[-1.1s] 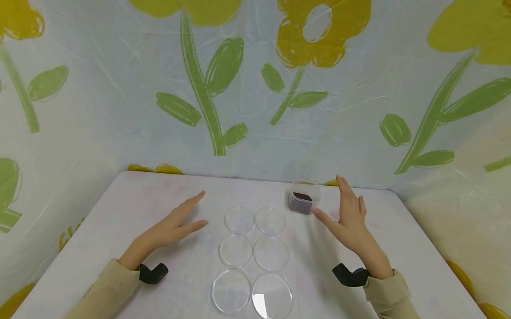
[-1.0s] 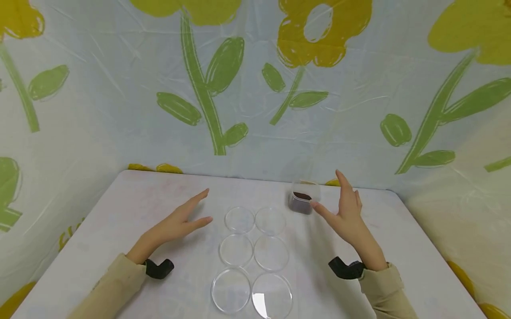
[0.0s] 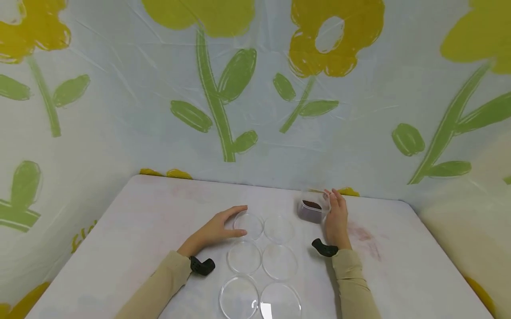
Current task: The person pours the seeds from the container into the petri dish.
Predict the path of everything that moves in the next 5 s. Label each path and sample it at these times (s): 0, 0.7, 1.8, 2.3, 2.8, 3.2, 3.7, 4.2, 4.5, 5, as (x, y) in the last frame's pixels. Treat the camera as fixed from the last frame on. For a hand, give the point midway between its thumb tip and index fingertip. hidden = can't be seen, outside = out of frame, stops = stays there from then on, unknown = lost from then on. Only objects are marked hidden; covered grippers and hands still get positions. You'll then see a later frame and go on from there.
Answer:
clear plastic seed container: (313, 206) (314, 202) (307, 193) (296, 191) (283, 196) (275, 201) (267, 206) (266, 208) stops
right hand: (341, 190) (325, 199) (317, 191) (306, 189) (291, 194) (282, 201) (276, 207) (274, 209) stops

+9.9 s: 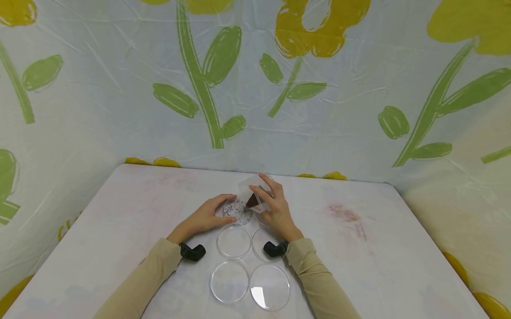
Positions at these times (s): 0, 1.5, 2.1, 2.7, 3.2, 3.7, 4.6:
clear plastic seed container: (253, 195) (254, 194) (261, 189) (287, 186) (296, 186) stops
right hand: (266, 196) (266, 196) (274, 187) (298, 181) (306, 184) (311, 183) (318, 174)

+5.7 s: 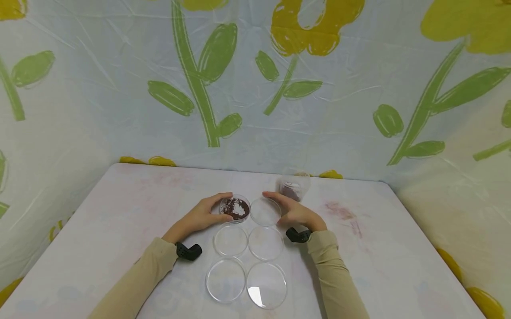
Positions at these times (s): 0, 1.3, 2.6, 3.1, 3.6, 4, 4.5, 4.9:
clear petri dish lid: (265, 211) (266, 204) (247, 203) (242, 202) (236, 204) stops
right hand: (280, 210) (275, 198) (250, 198) (245, 201) (239, 206) stops

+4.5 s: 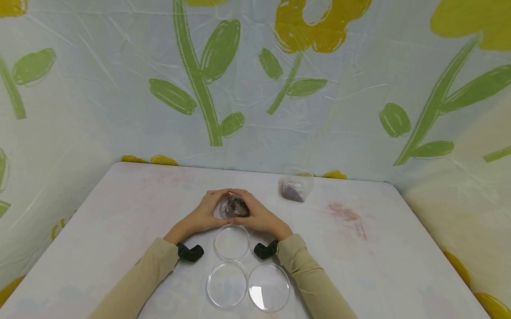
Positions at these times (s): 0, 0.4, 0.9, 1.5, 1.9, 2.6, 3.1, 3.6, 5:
clear plastic seed container: (296, 187) (296, 187) (296, 187) (296, 187) (296, 187) (295, 188) (288, 180) (272, 187) (250, 212)
left hand: (238, 206) (238, 207) (229, 213) (227, 231) (236, 239) stops
right hand: (238, 205) (239, 205) (269, 180) (323, 170) (317, 183) (310, 186) (303, 179) (285, 187) (266, 208)

